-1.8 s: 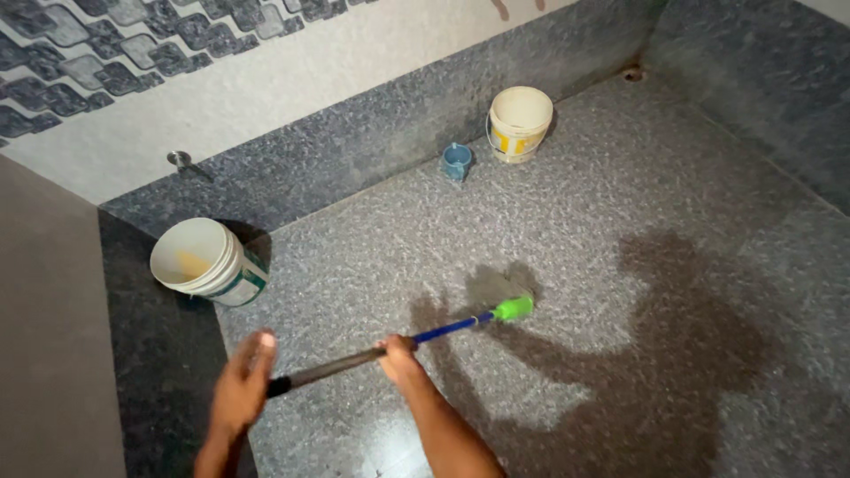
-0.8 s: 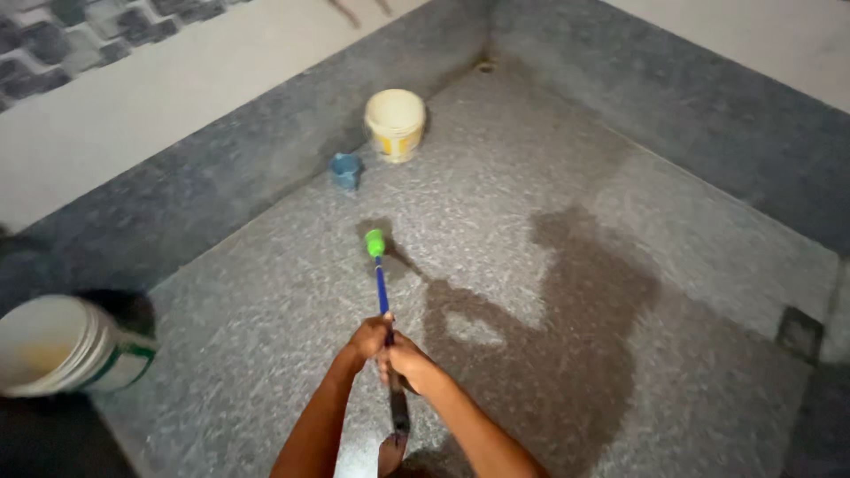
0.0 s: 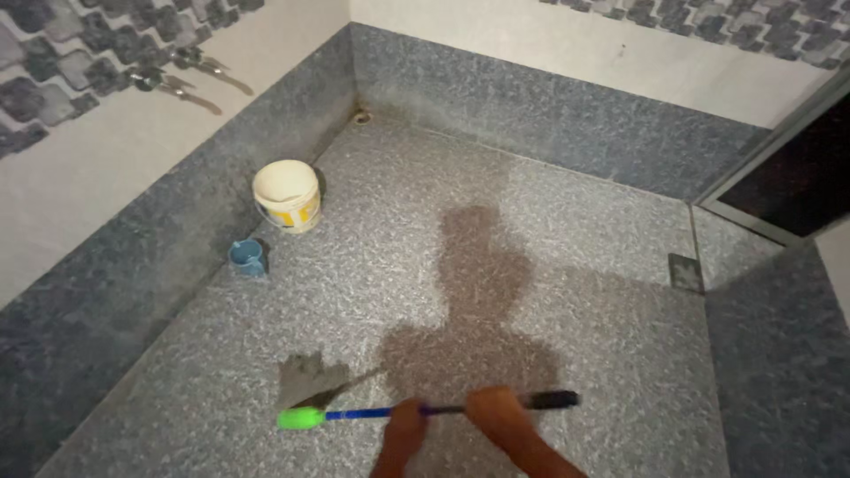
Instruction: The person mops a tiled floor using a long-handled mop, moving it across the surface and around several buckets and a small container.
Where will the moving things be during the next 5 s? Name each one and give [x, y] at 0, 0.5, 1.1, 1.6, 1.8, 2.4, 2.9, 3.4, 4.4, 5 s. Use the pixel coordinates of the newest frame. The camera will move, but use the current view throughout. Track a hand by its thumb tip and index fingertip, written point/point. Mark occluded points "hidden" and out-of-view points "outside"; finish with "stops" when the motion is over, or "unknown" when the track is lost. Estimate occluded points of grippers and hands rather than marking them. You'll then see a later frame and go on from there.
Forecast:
long-handled mop with green head clip: [414, 410] [385, 402] [351, 402] [433, 361] [433, 368] [440, 346] [499, 298] [461, 316] [511, 254] [511, 247]
left hand: [430, 408]/[425, 389] [399, 404]/[389, 392] [364, 399]/[353, 382] [435, 369]/[422, 362] [432, 376]/[427, 361] [434, 353]/[427, 348] [492, 323]/[477, 300] [469, 320]/[451, 317] [497, 270]/[492, 270] [498, 265]/[495, 264]
right hand: [481, 411]/[486, 413] [460, 413]/[485, 404] [395, 340]/[389, 353] [506, 303]/[503, 324] [494, 309]/[495, 328] [495, 295]/[494, 309] [538, 236]/[545, 252] [511, 266]/[519, 281] [563, 192]/[576, 202] [573, 187]/[585, 195]

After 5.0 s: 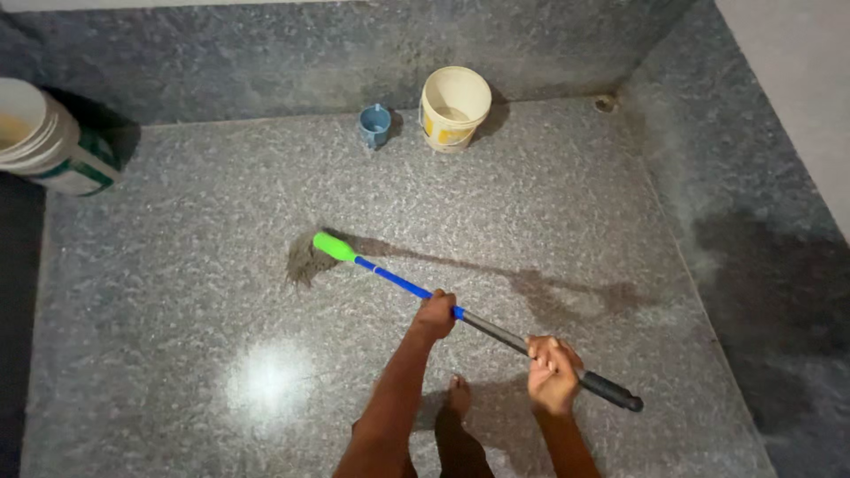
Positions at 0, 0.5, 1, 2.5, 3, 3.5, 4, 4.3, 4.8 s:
long-handled mop with green head clip: [456, 312] [349, 323] [434, 294] [362, 296] [351, 313] [346, 299] [387, 300] [409, 278] [409, 294]
left hand: [450, 313]/[450, 308] [352, 323]/[351, 319] [439, 298]/[433, 292] [364, 303]/[353, 286] [365, 317]/[361, 305] [374, 326]/[346, 305] [381, 308]/[373, 295] [404, 287]/[393, 283] [417, 300]/[399, 297]
right hand: [556, 343]/[556, 365] [415, 295]/[428, 314] [528, 287]/[539, 309] [411, 299]/[416, 316] [396, 343]/[421, 341] [394, 285]/[392, 296] [452, 293]/[468, 298] [466, 228]/[478, 244] [463, 248]/[464, 267]

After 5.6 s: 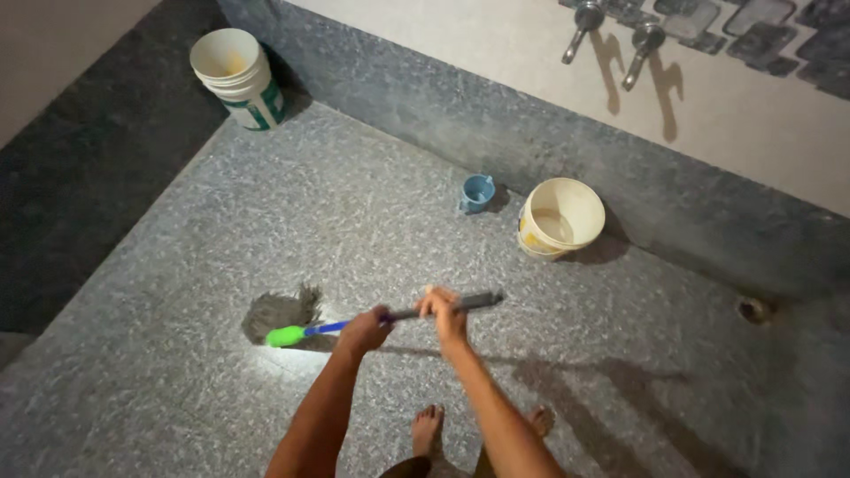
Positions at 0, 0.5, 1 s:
long-handled mop with green head clip: [382, 319] [406, 287] [365, 292]
left hand: [393, 326]/[387, 317] [401, 303]/[395, 289] [363, 325]/[350, 297]
right hand: [428, 295]/[425, 315] [468, 248]/[470, 273] [407, 267]/[410, 287]

